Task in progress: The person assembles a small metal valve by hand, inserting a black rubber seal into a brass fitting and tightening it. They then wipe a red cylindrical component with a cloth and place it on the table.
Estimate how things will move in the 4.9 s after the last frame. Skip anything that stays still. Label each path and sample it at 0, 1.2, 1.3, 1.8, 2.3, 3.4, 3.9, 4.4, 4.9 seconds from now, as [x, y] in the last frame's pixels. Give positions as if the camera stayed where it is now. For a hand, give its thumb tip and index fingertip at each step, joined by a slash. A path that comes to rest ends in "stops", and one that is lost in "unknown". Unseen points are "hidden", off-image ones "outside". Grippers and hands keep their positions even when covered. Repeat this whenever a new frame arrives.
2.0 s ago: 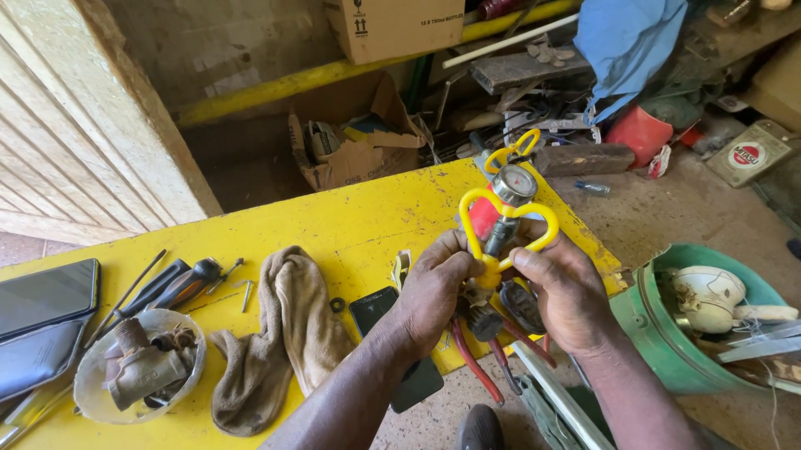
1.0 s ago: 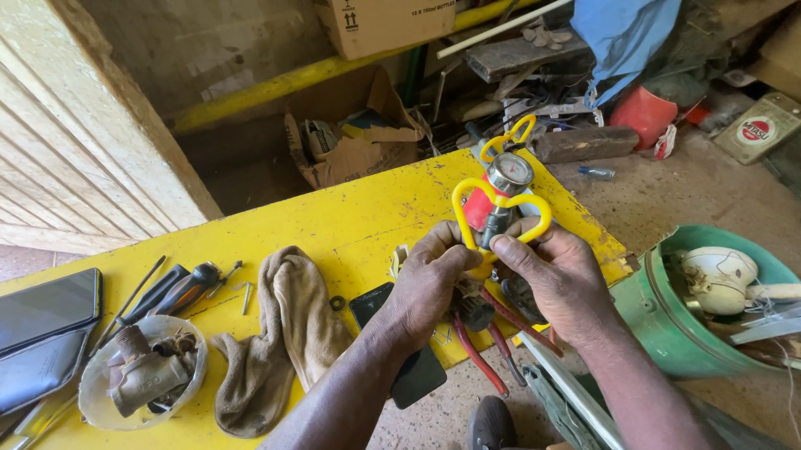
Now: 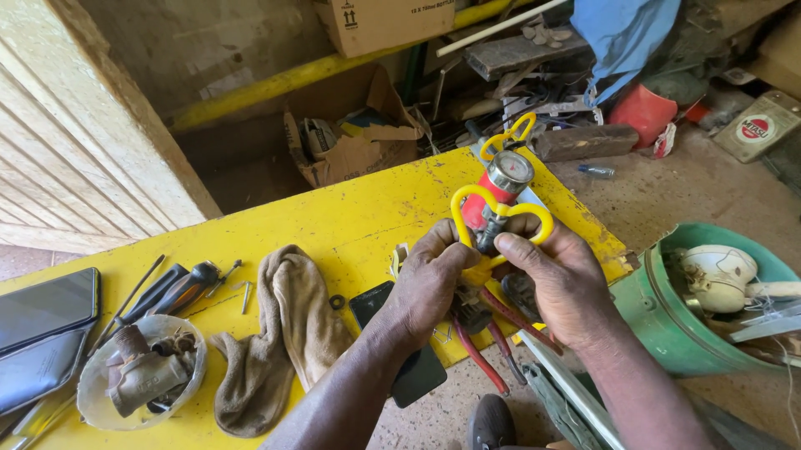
yellow heart-shaped spray tip guard: [494, 229] [504, 231] [501, 230] [498, 228] [495, 227] [501, 229] [491, 226] [439, 205] [447, 200]
left hand: [481, 256]/[483, 250] [492, 259]/[492, 258] [493, 260]/[492, 259] [492, 260]/[501, 253] [486, 256]/[490, 251] [479, 260]/[481, 248] [485, 258]/[484, 255] [446, 242]/[433, 234] [456, 241]/[441, 231]
right hand: [496, 239]/[492, 231] [504, 245]/[494, 219] [502, 244]/[495, 219] [494, 233]/[503, 211] [491, 235]/[489, 212] [493, 257]/[496, 206] [504, 254]/[489, 227] [511, 246]/[502, 220] [451, 274]/[450, 242]

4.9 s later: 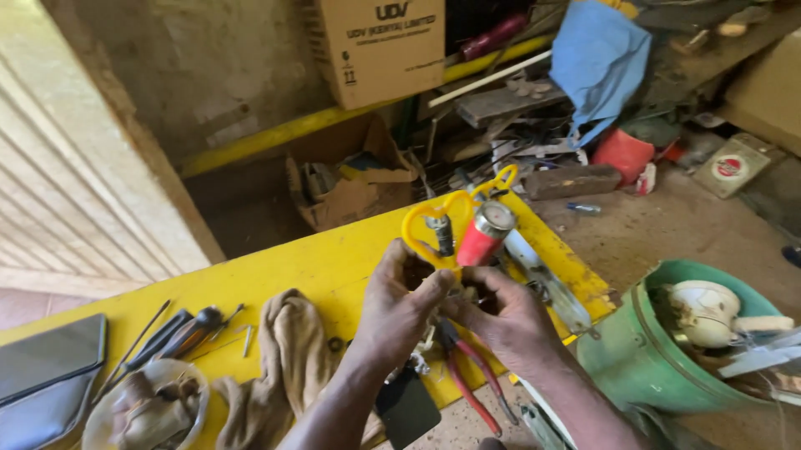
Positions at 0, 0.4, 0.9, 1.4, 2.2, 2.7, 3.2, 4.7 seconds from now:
yellow heart-shaped spray tip guard: [441, 234] [583, 199] [544, 216] [536, 237] stops
brass sprinkler valve fitting: [421, 352] [421, 352] [421, 352] [421, 352] [421, 352] [421, 352] [411, 324] [417, 257]
left hand: [450, 271]/[436, 261] [449, 272]/[449, 264] [497, 326]/[491, 332] [486, 350]/[491, 344] [415, 263]/[415, 259] [384, 269]/[390, 255] [372, 267]/[378, 252] [361, 248]/[369, 226]
right hand: [446, 302]/[444, 272] [552, 251]/[557, 240] [534, 239]/[552, 240] [530, 246]/[543, 251] [554, 260]/[557, 246] [486, 310]/[493, 309] [411, 355]/[412, 298] [465, 356]/[444, 320]

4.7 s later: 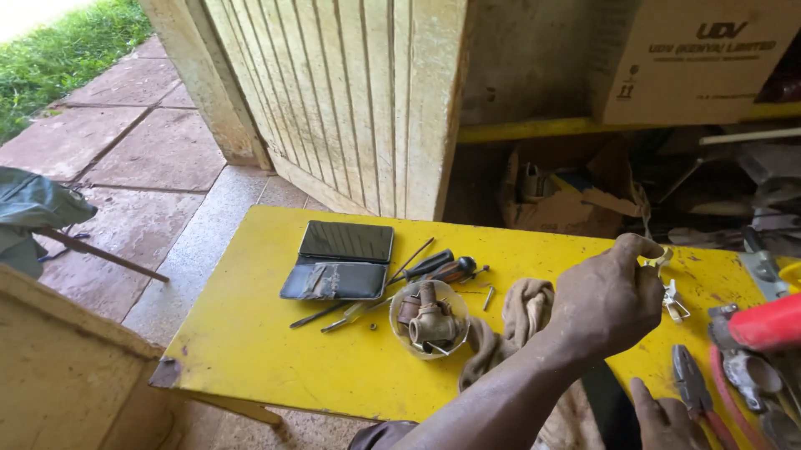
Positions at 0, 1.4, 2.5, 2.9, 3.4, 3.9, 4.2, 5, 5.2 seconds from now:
beige cloth rag: [519, 325] [519, 325] [519, 325] [519, 325] [564, 367] [712, 424] outside outside outside
black smartphone: [609, 402] [670, 364] [322, 262] [334, 260] [347, 305] stops
phone in dark wallet case: [340, 260] [332, 261] [345, 264] [349, 254] [364, 311] stops
left hand: [648, 271]/[653, 252] [337, 216]/[323, 193] [351, 270]/[324, 252] [349, 268]/[307, 258] [492, 361]/[487, 291] [613, 383]/[603, 375] outside [730, 424]/[691, 415] [711, 410]/[689, 412]
right hand: [647, 436]/[637, 383] [637, 394]/[688, 332] [425, 431]/[427, 360] [644, 392]/[642, 375] [559, 370]/[555, 356] [716, 413]/[685, 397] outside/[696, 431] [622, 377]/[613, 373] [605, 372]/[607, 378]

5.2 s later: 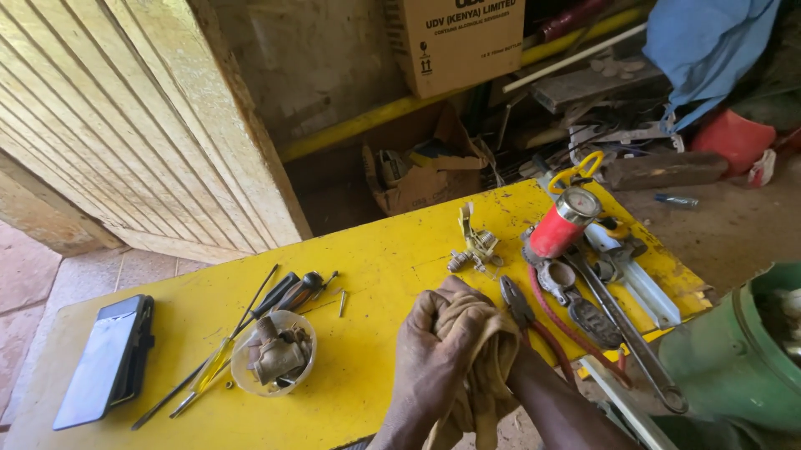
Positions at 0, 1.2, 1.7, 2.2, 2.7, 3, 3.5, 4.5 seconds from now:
beige cloth rag: [482, 356] [440, 409] [445, 384] stops
brass sprinkler valve fitting: [476, 247] [476, 247] [472, 261] [450, 270] [452, 264] [440, 266] [445, 283] [444, 246]
left hand: [485, 308]/[476, 317] [414, 276]/[413, 317] [412, 330]/[395, 341] [424, 313]/[419, 300] [424, 313]/[419, 296] [435, 316]/[407, 274] [444, 300]/[426, 253] [449, 315]/[443, 291]
right hand: [447, 307]/[453, 311] [424, 293]/[426, 317] [459, 285]/[494, 234] [486, 277]/[494, 251] [441, 280]/[467, 241] [440, 275]/[453, 250] [457, 270]/[447, 269] [550, 225]/[585, 211]

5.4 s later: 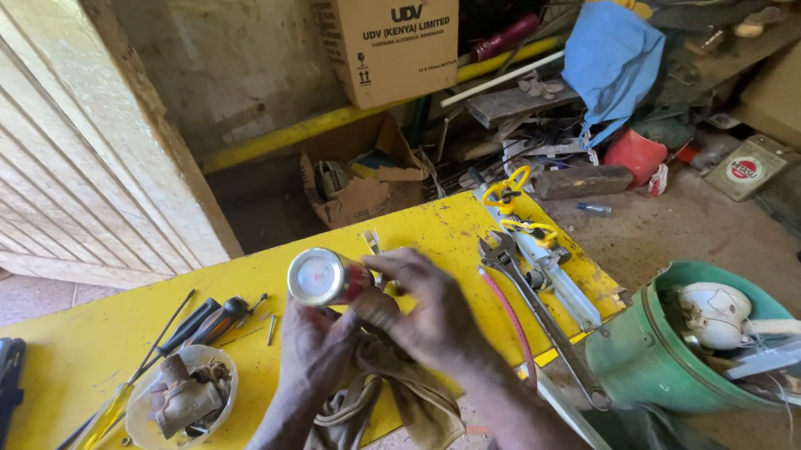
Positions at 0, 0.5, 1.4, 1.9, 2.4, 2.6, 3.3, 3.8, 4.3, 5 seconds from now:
red cylinder with pressure gauge: [340, 281] [320, 273] [370, 259] [382, 343] [303, 397] [272, 403] [289, 347] [294, 356] [293, 357] [317, 361]
red rubber hose: [516, 328] [501, 327] outside hidden hidden hidden hidden hidden hidden hidden
yellow work table: [300, 344] [300, 344] [300, 344] [300, 344] [300, 344] [300, 344] [276, 411] [281, 383] [289, 376] [305, 372]
left hand: [373, 294]/[353, 273] [363, 288]/[342, 281] [390, 253]/[392, 271] [423, 355]/[417, 336] [348, 402]/[348, 439] [316, 410]/[312, 440] [322, 351]/[317, 360] [329, 361]/[323, 366] [333, 364]/[324, 369] [355, 363]/[343, 373]
right hand: [358, 307]/[357, 266] [516, 350]/[514, 354] outside unknown

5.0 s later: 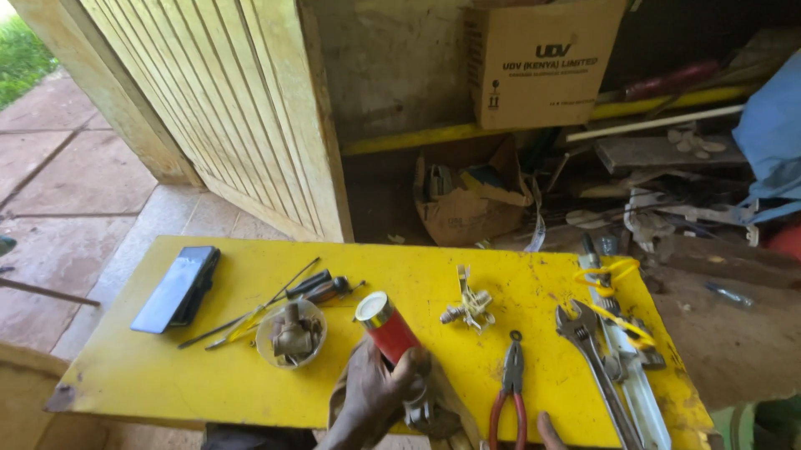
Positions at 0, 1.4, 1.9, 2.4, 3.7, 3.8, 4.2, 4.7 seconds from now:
red cylinder with pressure gauge: [389, 333] [376, 322] [385, 342] [367, 354] [377, 380] [386, 386] [371, 367] [369, 387]
beige cloth rag: [432, 410] [423, 410] [405, 407] [380, 333] outside outside outside outside
left hand: [420, 349]/[407, 352] [373, 309]/[381, 315] [380, 325]/[395, 337] [361, 312]/[387, 345] [345, 346]/[384, 359] [346, 344]/[395, 362] [326, 333]/[384, 337] [334, 342]/[387, 337]
right hand: [542, 408]/[490, 422] [435, 416]/[435, 387] [403, 400]/[412, 372] [375, 321]/[390, 320] [398, 442]/[401, 424] [410, 439]/[414, 422] outside outside/[408, 422]

